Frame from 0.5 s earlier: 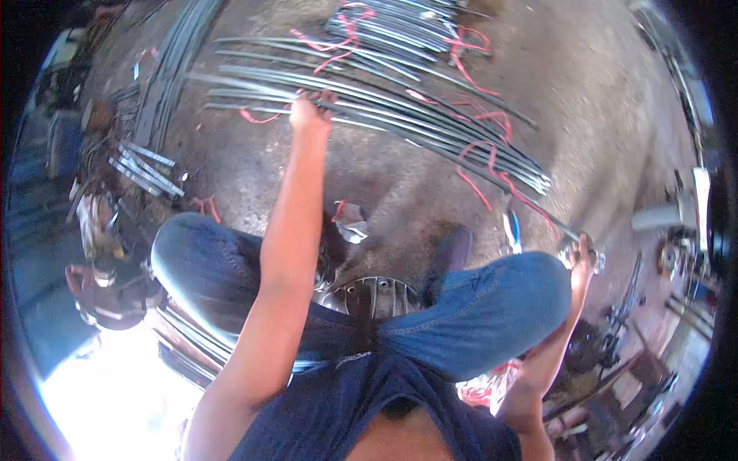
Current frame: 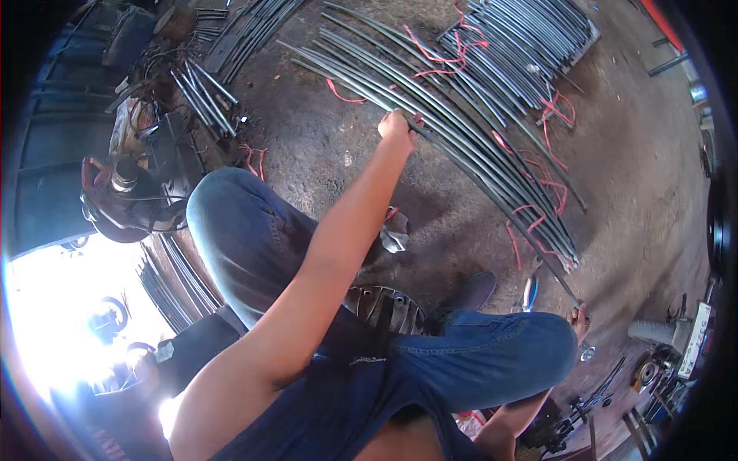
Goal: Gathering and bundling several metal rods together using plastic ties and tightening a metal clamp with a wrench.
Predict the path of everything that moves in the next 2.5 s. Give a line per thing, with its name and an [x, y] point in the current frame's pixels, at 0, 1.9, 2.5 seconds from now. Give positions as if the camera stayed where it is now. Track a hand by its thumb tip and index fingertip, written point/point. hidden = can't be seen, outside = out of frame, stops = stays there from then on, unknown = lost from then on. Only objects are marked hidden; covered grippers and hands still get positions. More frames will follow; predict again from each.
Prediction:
long gray metal rod: [453, 154] [549, 124] [533, 113]
silver wrench: hidden [592, 258] [587, 243]
left hand: [399, 108]/[405, 110] [479, 56]/[474, 55] [472, 162]/[473, 143]
right hand: [586, 306]/[580, 304] [609, 208]/[607, 215] [587, 211]/[589, 218]

